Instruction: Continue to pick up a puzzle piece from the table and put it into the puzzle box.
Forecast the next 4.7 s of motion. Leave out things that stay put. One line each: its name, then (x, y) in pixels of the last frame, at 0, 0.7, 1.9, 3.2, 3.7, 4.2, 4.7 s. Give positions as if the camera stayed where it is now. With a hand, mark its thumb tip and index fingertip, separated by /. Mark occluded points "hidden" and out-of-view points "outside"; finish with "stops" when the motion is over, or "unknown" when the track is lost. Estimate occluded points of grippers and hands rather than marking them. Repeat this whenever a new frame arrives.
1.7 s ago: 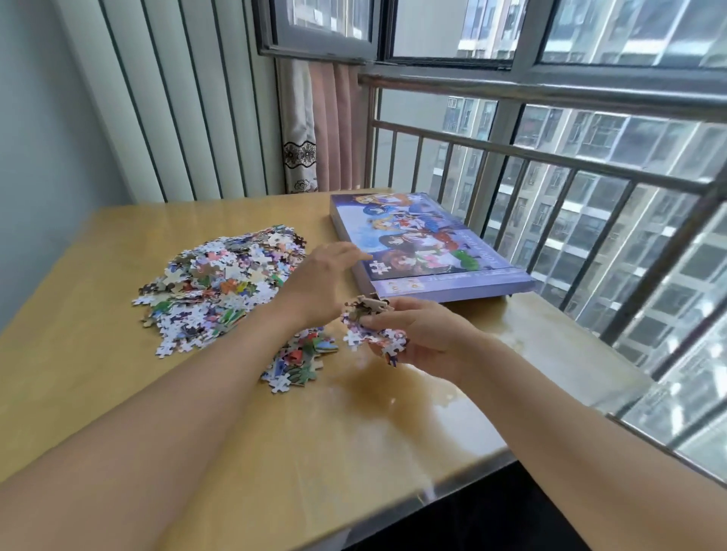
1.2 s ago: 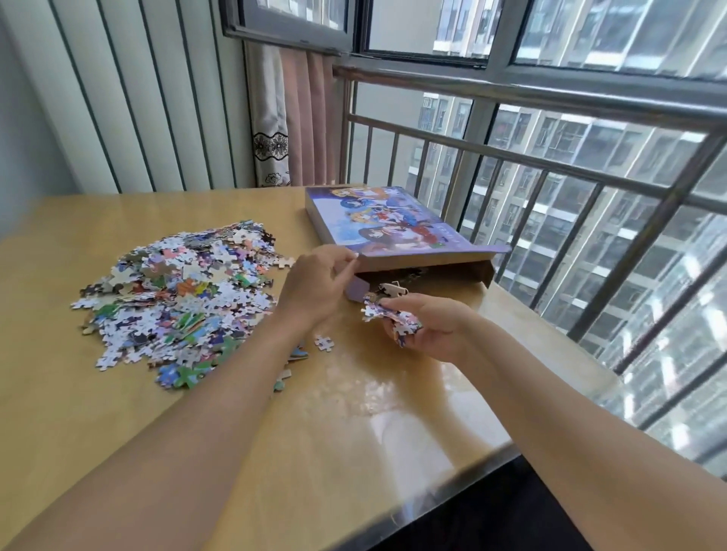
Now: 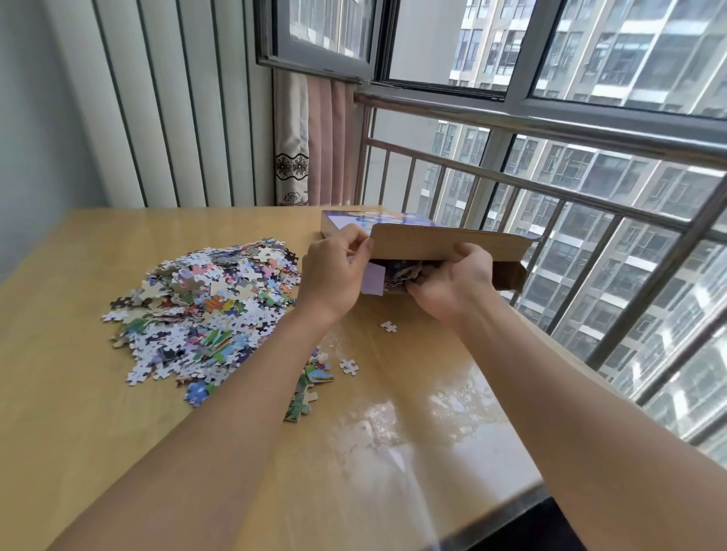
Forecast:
purple puzzle box: (415, 244) (418, 244) (419, 252) (413, 249) (415, 252) (411, 267) (411, 267)
pile of puzzle pieces: (210, 312) (210, 312) (210, 312) (210, 312) (210, 312) (210, 312) (235, 327)
left hand: (370, 236)/(371, 248) (367, 236)/(367, 248) (363, 244)/(364, 254) (358, 248)/(359, 258) (364, 254)/(365, 265) (265, 307)/(263, 281) (227, 318)/(182, 277)
right hand: (448, 243)/(417, 241) (439, 277)/(424, 260) (386, 331)/(390, 328) (344, 369)/(354, 361) (416, 314)/(409, 301) (286, 336)/(285, 301) (223, 261)/(259, 245)

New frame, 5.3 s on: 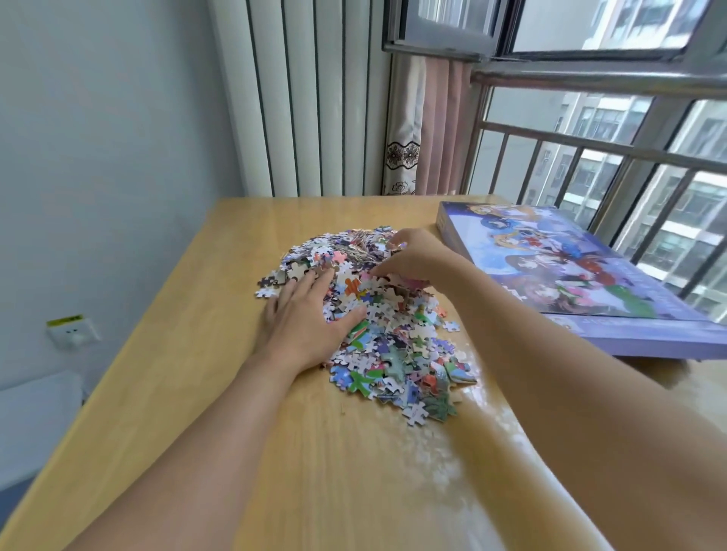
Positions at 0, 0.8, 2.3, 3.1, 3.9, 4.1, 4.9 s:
purple puzzle box: (551, 267) (551, 267) (551, 267) (562, 246) (567, 243) (563, 242) (600, 179)
handful of puzzle pieces: hidden (385, 276) (462, 262) (624, 328) (575, 283) (569, 282) hidden
pile of puzzle pieces: (373, 318) (427, 309) stops
left hand: (366, 306)/(330, 264) (367, 300)/(357, 279) (389, 308)/(389, 283) (561, 245)/(547, 242) (574, 232)/(561, 243) (570, 231)/(561, 237) (566, 132)/(572, 139)
right hand: (369, 270)/(389, 251) (373, 296)/(386, 255) (449, 252)/(451, 253) (611, 310)/(617, 310) (675, 228)/(610, 237) (612, 300)/(592, 276) (669, 204)/(654, 210)

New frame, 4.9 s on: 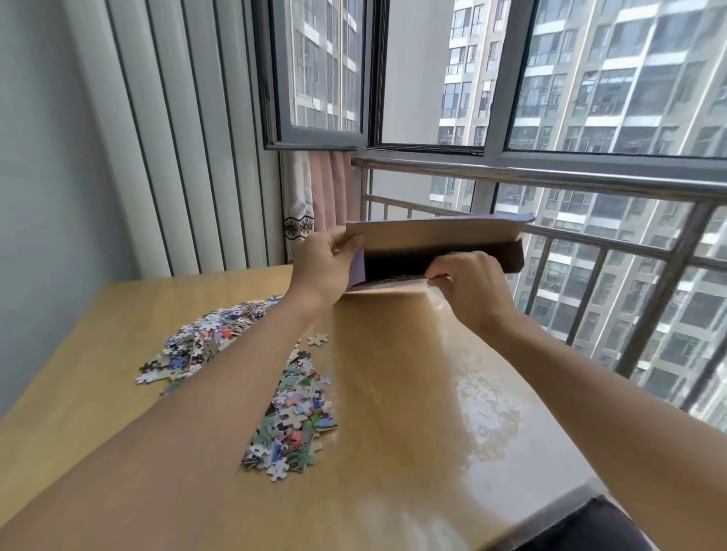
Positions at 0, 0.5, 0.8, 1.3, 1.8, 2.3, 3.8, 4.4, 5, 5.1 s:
purple puzzle box: (429, 247) (396, 302) (421, 315) (421, 315) (421, 315) (421, 315) (421, 315) (402, 304) stops
handful of puzzle pieces: hidden hidden hidden hidden (243, 366) (244, 366) (317, 354) (390, 357) (407, 355) (414, 362)
pile of puzzle pieces: (227, 341) (227, 341) (227, 341) (222, 394) (233, 390) stops
left hand: (359, 234)/(366, 236) (371, 341)/(375, 343) (300, 347)/(311, 323) (209, 354)/(183, 344) (231, 363)/(210, 337) (238, 358)/(231, 328) (283, 374)/(279, 354) (382, 385)/(383, 354) (375, 348)/(373, 347) (370, 336)/(369, 334)
right hand: (437, 273)/(429, 278) (405, 349)/(397, 349) (333, 318)/(319, 316) (266, 342)/(282, 355) (218, 366)/(258, 359) (224, 360)/(244, 363) (311, 350)/(307, 350) (381, 354)/(374, 351) (394, 349)/(387, 341) (401, 360)/(394, 350)

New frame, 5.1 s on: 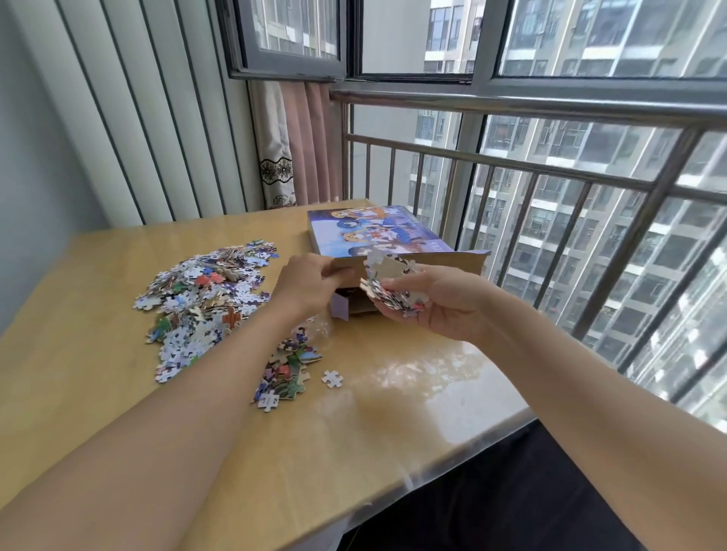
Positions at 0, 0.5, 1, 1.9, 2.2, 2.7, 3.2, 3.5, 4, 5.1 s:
purple puzzle box: (384, 243) (397, 235) (405, 230) (394, 237) (398, 236) (403, 232) (391, 240) (390, 241) (391, 239) (396, 236)
handful of puzzle pieces: (392, 286) (405, 266) (396, 251) (384, 267) stops
left hand: (351, 271)/(351, 269) (350, 230)/(349, 228) (351, 220)/(353, 215) (345, 232)/(347, 229) (345, 229)/(346, 226) (342, 222)/(344, 221) (340, 237)/(338, 232) (337, 237)/(335, 232) (336, 233)/(333, 228) (336, 226)/(334, 223)
right hand: (381, 288)/(373, 280) (393, 261)/(394, 257) (455, 212)/(413, 218) (462, 211)/(415, 230) (452, 226)/(425, 230) (433, 274)/(423, 263) (372, 316)/(382, 316) (377, 326)/(379, 321) (413, 283)/(412, 265) (419, 286)/(413, 272)

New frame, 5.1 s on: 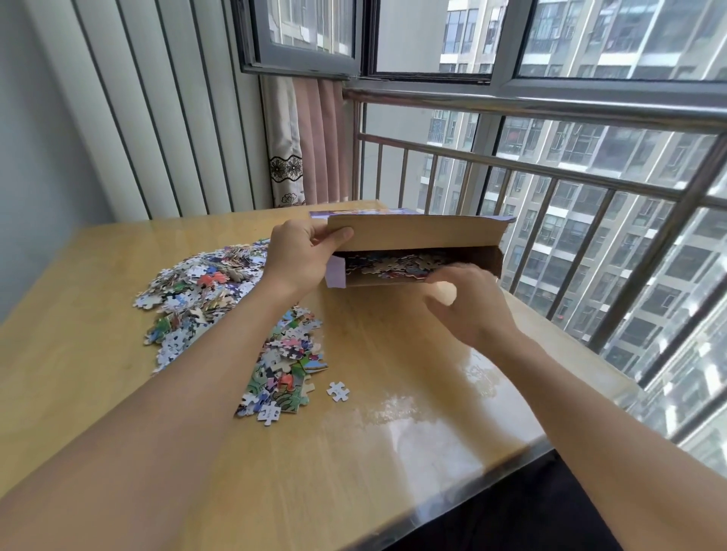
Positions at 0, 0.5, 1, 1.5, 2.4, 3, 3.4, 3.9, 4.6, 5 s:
purple puzzle box: (409, 241) (410, 156) (404, 208) (383, 261) stops
handful of puzzle pieces: hidden hidden hidden hidden (241, 329) (231, 333) (236, 328) (256, 322) (311, 351) (359, 357)
left hand: (347, 228)/(345, 225) (328, 106)/(331, 120) (331, 188)/(336, 199) (323, 298)/(327, 280) (242, 347)/(231, 302) (189, 313)/(223, 281) (207, 310)/(221, 285) (234, 317)/(236, 298) (239, 323)/(246, 310) (317, 331)/(330, 284)
right hand: (432, 294)/(427, 280) (445, 176)/(436, 175) (429, 241)/(416, 239) (346, 341)/(344, 352) (226, 350)/(265, 308) (197, 332)/(244, 328) (232, 351)/(246, 316) (239, 341)/(250, 308) (287, 376)/(302, 340) (350, 371)/(361, 346)

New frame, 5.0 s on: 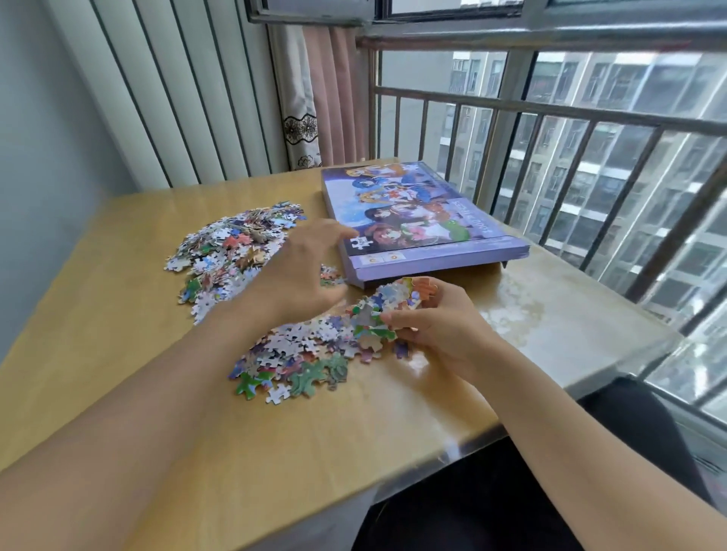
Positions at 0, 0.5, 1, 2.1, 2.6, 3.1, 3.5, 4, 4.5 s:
purple puzzle box: (409, 218) (416, 198) (414, 191) (414, 191) (411, 210) stops
handful of puzzle pieces: (386, 309) (422, 252) (414, 234) (387, 225) hidden hidden hidden hidden hidden
pile of puzzle pieces: (244, 278) (244, 278) (244, 278) (244, 278) (244, 278) (265, 304) (268, 304) (280, 326) (280, 326)
left hand: (343, 285)/(355, 237) (376, 200)/(375, 207) (375, 194)/(373, 202) (372, 188)/(371, 199) (375, 235)/(374, 239) (250, 274)/(254, 266) (211, 277)/(189, 269) (231, 282)/(221, 250) (231, 278)/(208, 235)
right hand: (378, 322)/(388, 299) (419, 252)/(425, 252) (416, 228)/(429, 220) (396, 250)/(394, 219) (337, 322)/(362, 285) (274, 279)/(291, 278) (227, 255)/(276, 268) (216, 279)/(254, 267) (235, 275)/(256, 267)

